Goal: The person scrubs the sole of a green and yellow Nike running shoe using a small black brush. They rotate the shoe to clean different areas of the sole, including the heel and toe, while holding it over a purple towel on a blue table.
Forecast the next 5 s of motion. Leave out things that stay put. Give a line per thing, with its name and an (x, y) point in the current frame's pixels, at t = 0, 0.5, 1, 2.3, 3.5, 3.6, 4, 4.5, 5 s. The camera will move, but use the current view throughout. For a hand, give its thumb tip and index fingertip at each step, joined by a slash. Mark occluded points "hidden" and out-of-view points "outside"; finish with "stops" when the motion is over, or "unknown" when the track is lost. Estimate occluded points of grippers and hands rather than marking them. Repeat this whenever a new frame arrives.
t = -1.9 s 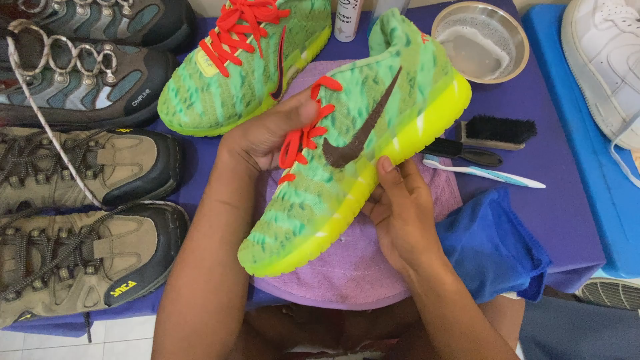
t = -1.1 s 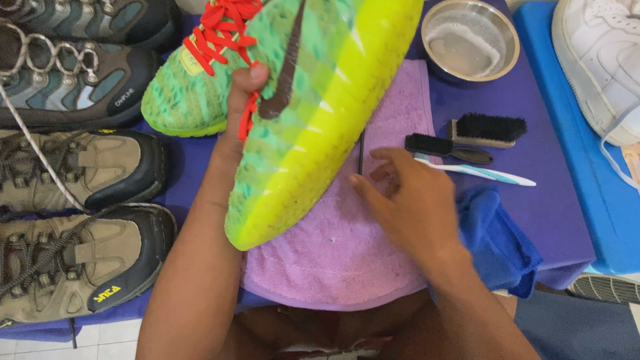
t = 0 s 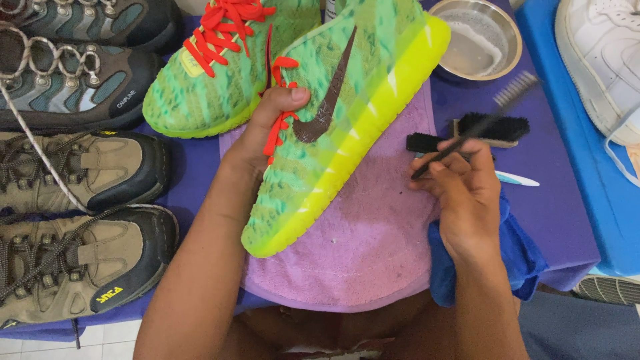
green and yellow Nike running shoe: (342, 122) (337, 129) (338, 129) (353, 138) (344, 131) (342, 131) (343, 131) (350, 135) (354, 131)
black toothbrush: (470, 132) (512, 82) (470, 103) (401, 179) (400, 199) (380, 215) (383, 222) (372, 221) (394, 196)
left hand: (301, 95)/(317, 93) (319, 89)/(334, 95) (316, 90)/(330, 88) (332, 102)/(337, 66) (328, 92)/(330, 74) (327, 90)/(328, 73) (327, 90)/(326, 74) (335, 99)/(329, 68) (325, 102)/(321, 60)
right hand: (434, 162)/(443, 144) (518, 94)/(525, 81) (474, 115)/(469, 104) (391, 182)/(385, 179) (344, 210)/(394, 201) (328, 222)/(373, 215) (332, 223)/(379, 216) (319, 237)/(358, 221) (361, 201)/(424, 188)

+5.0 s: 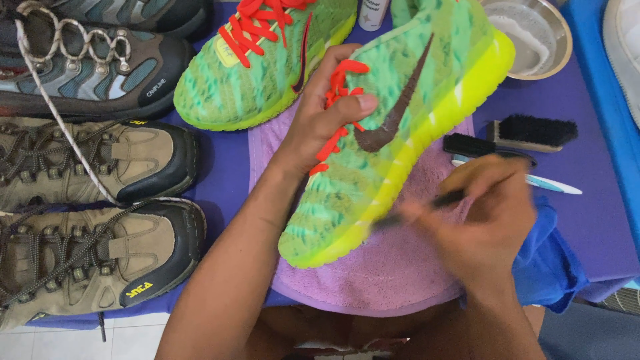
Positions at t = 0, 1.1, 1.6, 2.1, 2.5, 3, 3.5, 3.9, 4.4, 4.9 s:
green and yellow Nike running shoe: (395, 130) (408, 125) (406, 123) (401, 119) (389, 124) (374, 118) (403, 124) (403, 125) (406, 126) (408, 128)
black toothbrush: (438, 202) (444, 188) (427, 200) (430, 188) (430, 187) (422, 190) (426, 199) (451, 180) (431, 195) (412, 209)
left hand: (368, 99)/(363, 54) (354, 111)/(372, 47) (354, 105)/(364, 38) (378, 110)/(338, 12) (395, 110)/(374, 18) (374, 99)/(353, 25) (382, 130)/(387, 20) (395, 131)/(387, 20) (389, 135)/(387, 24) (390, 135)/(390, 26)
right hand: (401, 205)/(472, 195) (414, 181)/(463, 196) (395, 204)/(453, 199) (403, 187)/(466, 121) (408, 178)/(444, 129) (398, 183)/(431, 170) (394, 217)/(423, 192) (421, 171)/(453, 174) (392, 202)/(427, 189) (380, 230)/(417, 204)

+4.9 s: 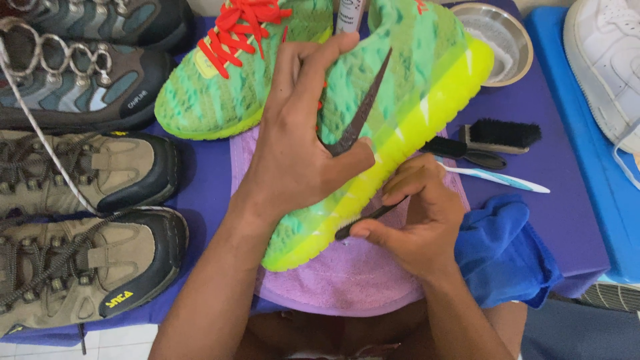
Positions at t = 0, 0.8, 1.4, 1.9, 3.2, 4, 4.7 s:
green and yellow Nike running shoe: (375, 132) (376, 132) (376, 135) (379, 134) (362, 132) (362, 105) (376, 133)
black toothbrush: (385, 209) (433, 172) (483, 146) (499, 150) (431, 172) (447, 173) (442, 180)
left hand: (359, 139)/(352, 38) (357, 141)/(352, 37) (360, 143)/(357, 39) (361, 144)/(359, 39) (342, 134)/(337, 34) (297, 97)/(300, 37) (377, 148)/(338, 42)
right hand: (355, 231)/(390, 204) (395, 167)/(444, 181) (433, 130)/(499, 155) (460, 128)/(515, 158) (404, 155)/(431, 177) (431, 163)/(438, 175) (405, 179)/(441, 178)

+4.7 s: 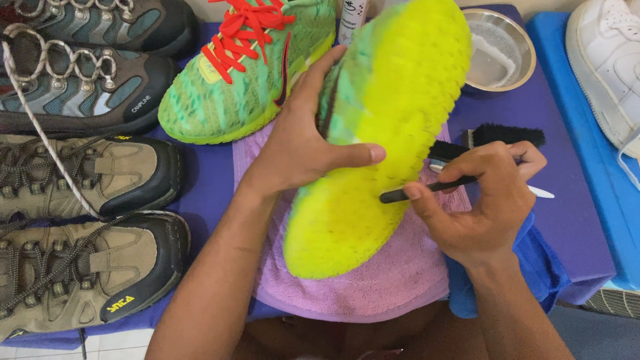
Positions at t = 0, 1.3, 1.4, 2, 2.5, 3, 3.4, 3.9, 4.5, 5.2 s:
green and yellow Nike running shoe: (378, 138) (379, 156) (384, 149) (379, 132) (377, 133) (353, 132) (349, 123) (353, 123) (354, 128) (350, 130)
black toothbrush: (445, 185) (436, 174) (447, 180) (471, 184) (445, 174) (431, 181) (445, 175) (448, 176) (427, 188) (422, 192)
left hand: (379, 153)/(340, 48) (372, 122)/(345, 102) (361, 116)/(337, 108) (322, 88)/(338, 62) (328, 93)/(335, 46) (333, 119)/(322, 35) (347, 103)/(284, 9) (355, 99)/(295, 12) (351, 99)/(290, 14) (349, 101)/(288, 12)
right hand: (408, 184)/(443, 183) (416, 170)/(428, 171) (435, 182)/(447, 173) (444, 186)/(475, 177) (422, 179)/(434, 147) (411, 199)/(415, 129) (376, 180)/(426, 168) (376, 181)/(425, 164) (357, 192)/(404, 185) (359, 195)/(401, 194)

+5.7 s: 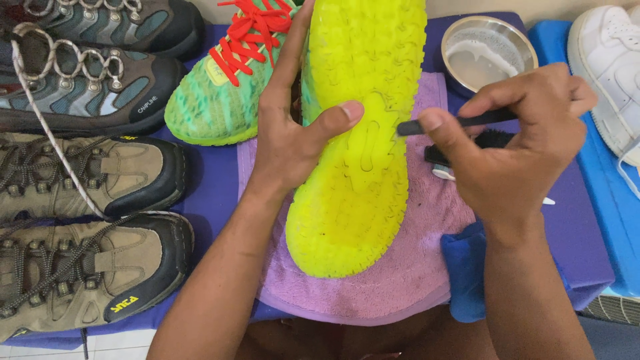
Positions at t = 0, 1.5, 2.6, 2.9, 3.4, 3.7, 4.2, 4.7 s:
green and yellow Nike running shoe: (358, 130) (361, 130) (350, 141) (346, 141) stops
black toothbrush: (480, 118) (475, 83) (445, 94) (483, 80) (438, 101) (437, 103) (416, 150) (426, 121)
left hand: (356, 104)/(306, 9) (360, 105)/(314, 7) (336, 98)/(349, 48) (332, 97)/(364, 52) (321, 102)/(357, 66) (310, 108)/(342, 77) (288, 134)/(310, 113) (311, 102)/(339, 78)
right hand: (419, 110)/(475, 114) (407, 67)/(472, 77) (403, 96)/(439, 92) (454, 59)/(475, 71) (396, 101)/(428, 101) (393, 99)/(425, 104) (370, 178)/(411, 156) (385, 119)/(416, 125)

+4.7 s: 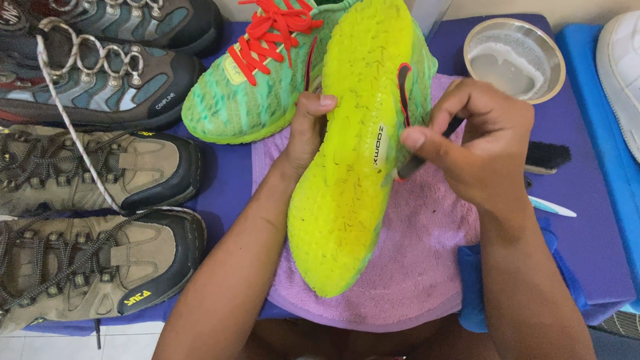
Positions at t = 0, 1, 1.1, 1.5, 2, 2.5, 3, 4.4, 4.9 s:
black toothbrush: (447, 132) (428, 186) (437, 180) (451, 201) (453, 148) (430, 176) (456, 176) (439, 190) (435, 205)
left hand: (327, 106)/(356, 82) (323, 95)/(350, 69) (322, 96)/(350, 67) (306, 90)/(331, 69) (316, 81)/(340, 57) (343, 81)/(345, 52) (353, 81)/(345, 49) (362, 85)/(345, 43) (362, 84)/(345, 40)
right hand: (403, 128)/(435, 135) (375, 188)/(382, 183) (382, 178)/(394, 178) (418, 201)/(398, 194) (414, 139)/(430, 155) (373, 201)/(424, 181) (401, 194)/(463, 188) (375, 229)/(439, 209) (368, 228)/(434, 225)

